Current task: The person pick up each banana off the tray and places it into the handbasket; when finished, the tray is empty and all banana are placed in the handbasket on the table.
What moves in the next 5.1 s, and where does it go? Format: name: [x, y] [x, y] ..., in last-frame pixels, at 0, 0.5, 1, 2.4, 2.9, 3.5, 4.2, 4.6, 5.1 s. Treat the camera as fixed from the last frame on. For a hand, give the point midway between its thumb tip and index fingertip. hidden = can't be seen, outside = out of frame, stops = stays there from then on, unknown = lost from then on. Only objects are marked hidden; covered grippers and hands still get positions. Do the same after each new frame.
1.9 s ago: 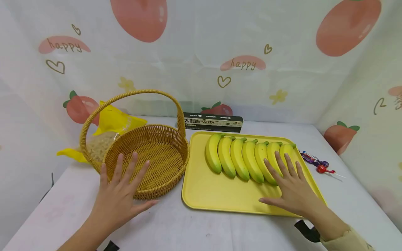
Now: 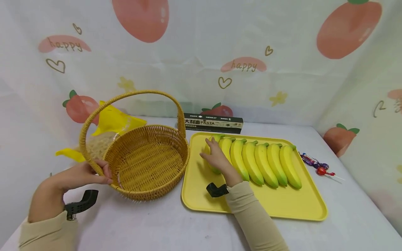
yellow banana: [209, 153] [206, 152] [204, 151] [169, 160] [138, 160] [123, 176] [123, 175] stops
right hand: [201, 147] [204, 150] [202, 150] [170, 163] [140, 167] [125, 174] [126, 179] [128, 177] [144, 167]

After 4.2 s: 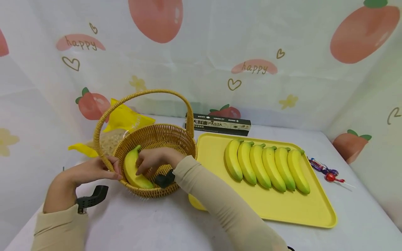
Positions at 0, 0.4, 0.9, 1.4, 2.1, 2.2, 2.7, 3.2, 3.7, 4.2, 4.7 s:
yellow banana: [231, 160] [231, 160] [231, 160] [231, 160] [231, 160] [231, 160] [226, 156] [223, 155] [219, 154] [214, 149] [198, 152]
right hand: [135, 176] [137, 173] [153, 165] [190, 156] [223, 146] [222, 148] [221, 154] [220, 155] [217, 156] [213, 153] [199, 158]

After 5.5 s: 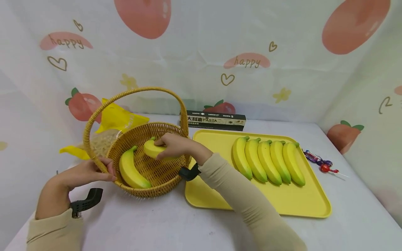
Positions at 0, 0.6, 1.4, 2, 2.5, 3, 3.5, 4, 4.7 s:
yellow banana: [155, 151] [146, 161] [143, 168] stops
right hand: [151, 155] [148, 160] [147, 166] [143, 160] [167, 156] [189, 155] [207, 152] [227, 144] [228, 154]

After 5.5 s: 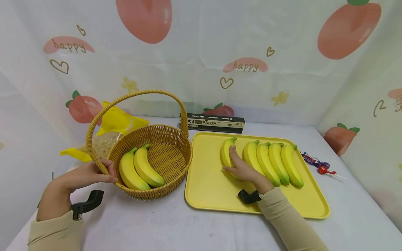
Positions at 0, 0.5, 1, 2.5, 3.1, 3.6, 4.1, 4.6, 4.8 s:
yellow banana: [226, 156] [223, 155] [220, 155] [160, 149] [156, 153] [155, 161] stops
right hand: [226, 156] [223, 156] [220, 159] [159, 151] [157, 156] [157, 160] [152, 152] [169, 153] [183, 153]

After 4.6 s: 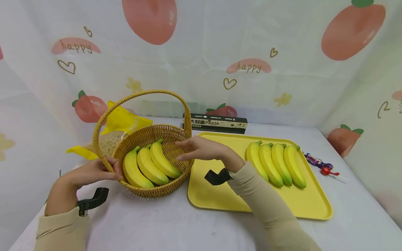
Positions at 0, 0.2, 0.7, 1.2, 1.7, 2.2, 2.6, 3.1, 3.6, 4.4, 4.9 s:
yellow banana: [254, 160] [254, 160] [254, 160] [254, 160] [254, 160] [250, 162] [250, 162] [246, 160] [242, 160] [232, 157] [208, 157]
left hand: [115, 179] [116, 180] [116, 180] [115, 180] [116, 180] [115, 180] [115, 180] [115, 180] [115, 180] [116, 180] [121, 171]
right hand: [173, 152] [186, 153] [213, 150] [236, 152] [247, 153] [247, 156] [248, 157] [247, 158] [242, 160] [234, 161] [210, 162]

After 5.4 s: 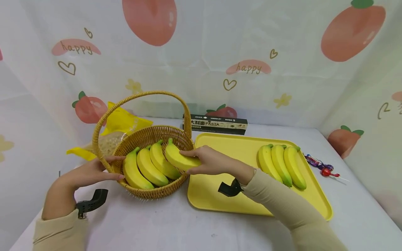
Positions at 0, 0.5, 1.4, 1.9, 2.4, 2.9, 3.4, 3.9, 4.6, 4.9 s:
yellow banana: [178, 158] [153, 155] [131, 168] [128, 172] stops
right hand: [181, 163] [154, 158] [128, 167] [128, 173] [142, 165] [163, 157] [197, 154] [226, 154] [255, 154] [259, 155]

